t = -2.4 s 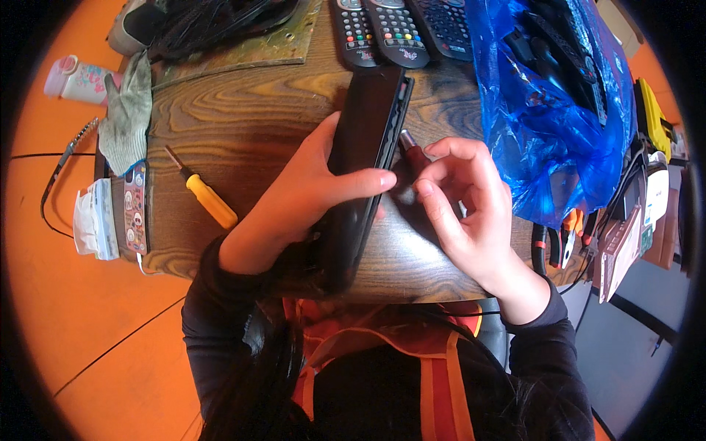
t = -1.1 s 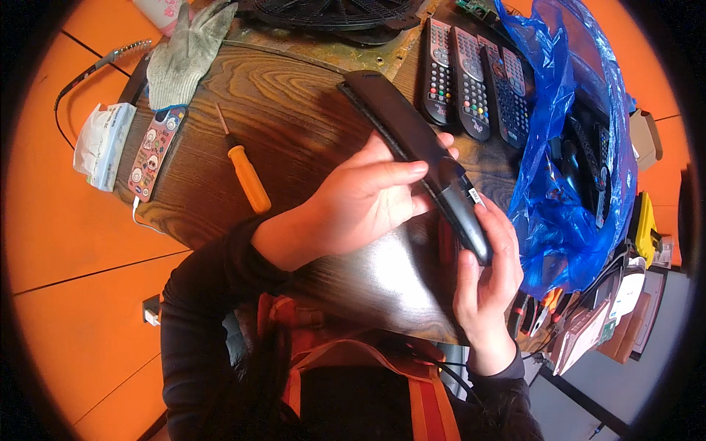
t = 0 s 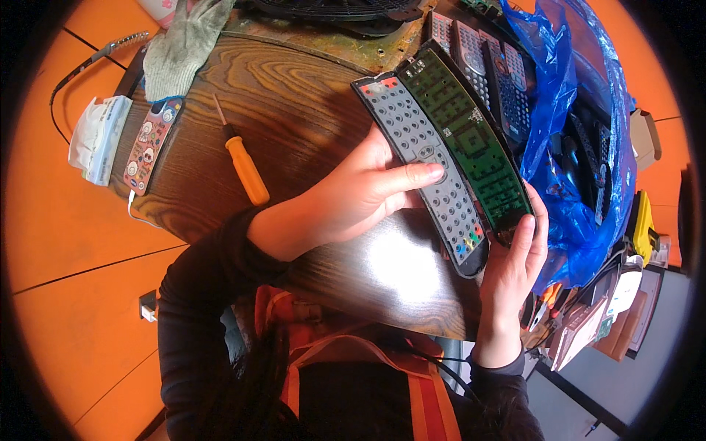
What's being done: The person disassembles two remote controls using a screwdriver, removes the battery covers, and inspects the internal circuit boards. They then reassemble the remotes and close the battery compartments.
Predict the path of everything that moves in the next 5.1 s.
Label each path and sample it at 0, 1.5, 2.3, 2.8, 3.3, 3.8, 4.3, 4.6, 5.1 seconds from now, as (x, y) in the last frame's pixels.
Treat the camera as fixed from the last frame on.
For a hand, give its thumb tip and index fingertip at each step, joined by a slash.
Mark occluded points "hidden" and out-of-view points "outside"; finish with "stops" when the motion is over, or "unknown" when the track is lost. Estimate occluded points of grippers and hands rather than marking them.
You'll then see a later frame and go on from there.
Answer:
remote front shell with grey rubber keypad: (428, 168) (365, 135) (367, 143) (371, 168) stops
black remote back cover: (472, 141) (440, 140) (495, 130) (473, 132) (419, 145) (417, 144) (410, 138) (414, 139) (471, 115)
green and brown remote circuit board: (468, 141) (437, 141) (493, 130) (472, 132) (415, 146) (417, 144) (410, 138) (412, 139) (469, 114)
left hand: (432, 166)/(440, 121) (396, 120)/(400, 94) (374, 117)/(373, 96) (379, 150)/(375, 104) (431, 165)/(435, 147) (395, 120)/(403, 116) (409, 130)/(410, 120) (419, 140)/(427, 131) (406, 134)/(395, 117)
right hand: (525, 212)/(519, 181) (477, 224)/(491, 188) (517, 212)/(520, 182) (507, 216)/(513, 184) (474, 226)/(475, 193) (473, 237)/(491, 181) (469, 230)/(480, 190) (480, 224)/(477, 190) (509, 218)/(505, 182)

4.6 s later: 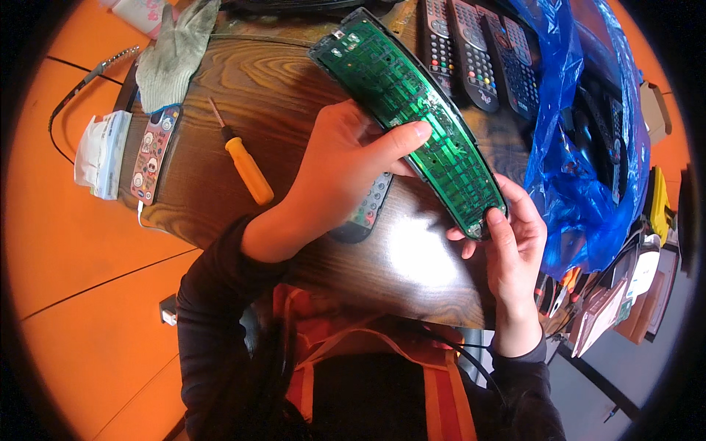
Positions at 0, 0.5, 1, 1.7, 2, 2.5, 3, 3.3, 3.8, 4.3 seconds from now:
remote front shell with grey rubber keypad: (373, 196) (373, 196) (373, 196) (373, 196) (373, 196) (373, 196) (373, 196) (373, 196) (374, 150) (366, 149)
black remote back cover: (417, 123) (476, 93) (499, 89) (511, 88) (517, 89) (508, 92) (491, 92) (480, 98) (514, 92) (506, 96)
green and brown remote circuit board: (415, 123) (473, 93) (499, 89) (511, 88) (517, 89) (508, 92) (491, 92) (480, 98) (514, 92) (506, 96)
grey work glove with blue cuff: (174, 57) (174, 57) (174, 57) (174, 57) (190, 42) (193, 45) (182, 51) (177, 61) stops
left hand: (420, 124)/(429, 114) (405, 119)/(392, 102) (429, 193)/(392, 204) (266, 65)/(237, 60) (175, 70)/(158, 70) (182, 74)/(169, 66) (158, 60)/(155, 82) (221, 62)/(211, 46) (380, 137)/(350, 111) (376, 140)/(360, 130)
right hand: (493, 209)/(488, 172) (523, 201)/(517, 163) (539, 191)/(529, 154) (547, 178)/(541, 151) (548, 178)/(542, 151) (547, 180)/(539, 153) (534, 188)/(525, 153) (532, 189)/(520, 152) (555, 194)/(543, 156) (554, 197)/(540, 157)

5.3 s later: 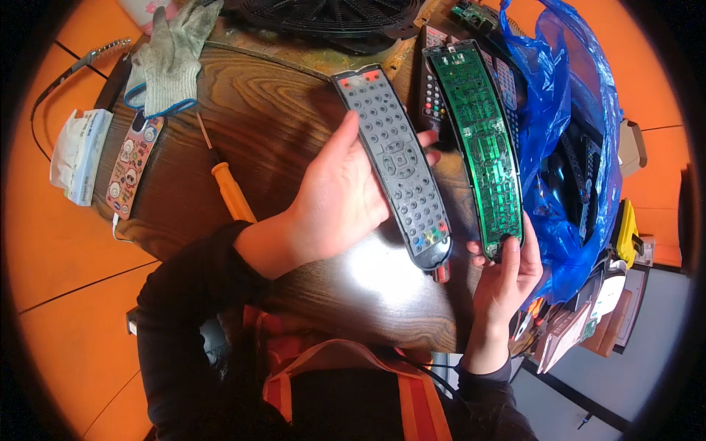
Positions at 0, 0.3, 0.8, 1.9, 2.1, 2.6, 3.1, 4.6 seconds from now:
remote front shell with grey rubber keypad: (397, 163) (395, 164) (398, 165) (394, 184) (397, 193) (403, 182) (390, 183) (405, 219)
black remote back cover: (481, 146) (455, 151) (462, 145) (407, 161) (405, 168) (444, 164) (428, 164) (507, 159)
green and brown remote circuit board: (481, 146) (454, 151) (463, 145) hidden hidden (433, 147) (418, 156) (405, 179)
left hand: (348, 106)/(417, 114) (362, 113)/(426, 125) (365, 112)/(428, 126) (390, 147)/(423, 130) (394, 168)/(424, 132) (412, 178)/(428, 137) (413, 162)/(425, 142) (413, 179)/(411, 143)
right hand: (510, 237)/(514, 204) (495, 241)/(499, 206) (499, 238)/(504, 206) (442, 257)/(455, 224) (438, 266)/(463, 224) (477, 254)/(484, 224) (452, 259)/(465, 229) (463, 258)/(519, 214)

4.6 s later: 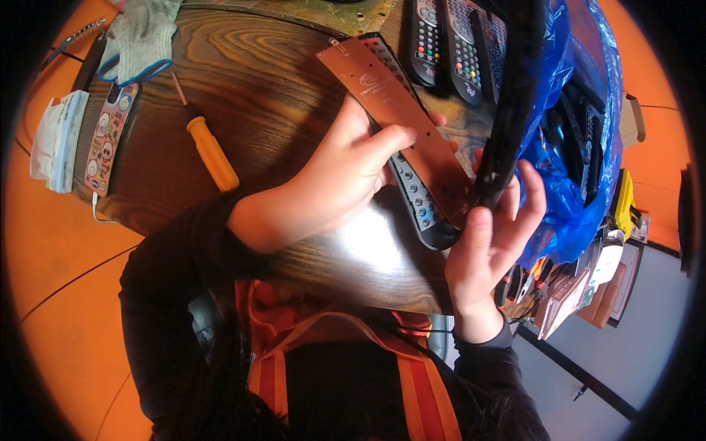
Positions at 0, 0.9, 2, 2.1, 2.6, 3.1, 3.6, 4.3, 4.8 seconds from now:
remote front shell with grey rubber keypad: (402, 165) (386, 156) (382, 153) (393, 155) (367, 154) (385, 167) (375, 142) (390, 129) (389, 125)
black remote back cover: (513, 99) (566, 176) (566, 142) (493, 100) (476, 109) (449, 113) stops
green and brown remote circuit board: (399, 123) (402, 125) (386, 101) (396, 99) (382, 106) (403, 125) (391, 113) (391, 126) (390, 125)
left hand: (408, 122)/(404, 87) (395, 102)/(420, 79) (401, 113)/(409, 70) (409, 114)/(402, 69) (387, 84)/(388, 47) (405, 115)/(405, 69) (391, 100)/(396, 66) (396, 111)/(400, 73) (398, 107)/(398, 69)
right hand: (467, 209)/(525, 164) (548, 226)/(561, 168) (481, 228)/(536, 151) (459, 214)/(517, 151) (479, 182)/(508, 144) (463, 192)/(490, 153) (410, 246)/(410, 213) (412, 256)/(410, 239) (434, 240)/(454, 207)

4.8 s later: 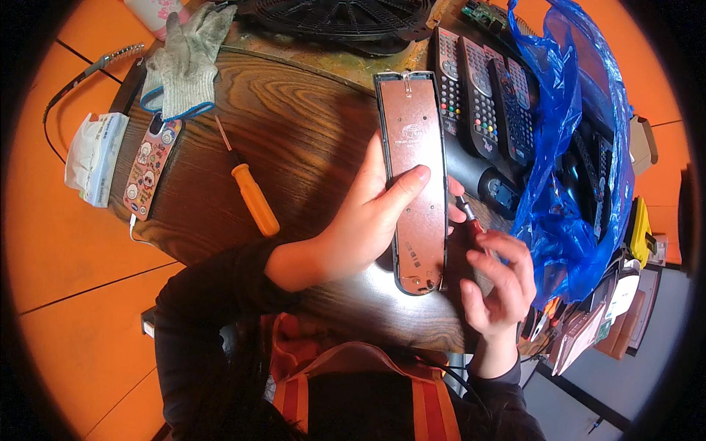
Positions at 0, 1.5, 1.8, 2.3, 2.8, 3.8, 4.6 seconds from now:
remote front shell with grey rubber keypad: (414, 182) (444, 272) (392, 178) (372, 160) (384, 161) (402, 164) (405, 168)
black remote back cover: (469, 168) (469, 168) (469, 168) (469, 168) (469, 168) (542, 211) (546, 264)
green and brown remote circuit board: (415, 182) (444, 272) (390, 177) (371, 159) (384, 158) (402, 164) (405, 168)
left hand: (422, 166)/(423, 129) (450, 275)/(464, 233) (405, 134)/(417, 125) (380, 109)/(393, 100) (386, 110)/(401, 104) (401, 117)/(420, 107) (400, 117)/(413, 107)
right hand: (450, 284)/(469, 255) (502, 226)/(477, 214) (520, 235)/(518, 205) (294, 388)/(232, 405) (503, 246)/(499, 216) (521, 257)/(526, 210) (441, 268)/(486, 237)

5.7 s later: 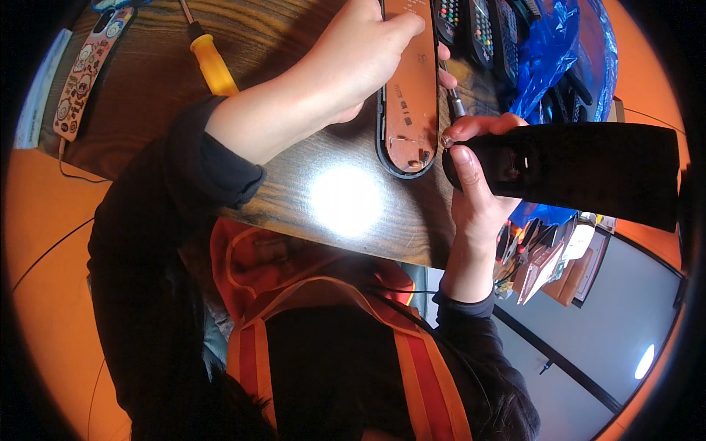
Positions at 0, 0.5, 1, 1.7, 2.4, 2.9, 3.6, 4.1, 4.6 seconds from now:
remote front shell with grey rubber keypad: (408, 72) (409, 72) (401, 65) (410, 48) (408, 52) (401, 68) (405, 79) (402, 81) (386, 55)
black remote back cover: (563, 168) (571, 164) (559, 92) (550, 91) (483, 74) (435, 71) (435, 71) (432, 73) (393, 41)
green and brown remote circuit board: (410, 72) (410, 72) (402, 65) (410, 48) (412, 52) outside hidden hidden hidden
left hand: (422, 19)/(425, 1) (423, 18)/(427, 3) (417, 19)/(422, 4) (418, 10)/outside (394, 7)/(440, 25) (407, 40)/(445, 51) (453, 82)/(445, 60) (447, 90)/(440, 60) (386, 4)/(418, 18)
right hand: (448, 149)/(494, 118) (430, 144)/(451, 126) (423, 132)/(451, 96) (521, 122)/(519, 92) (461, 142)/(503, 107) (422, 157)/(475, 105) (409, 161)/(476, 109) (405, 163)/(474, 108) (462, 132)/(458, 100)

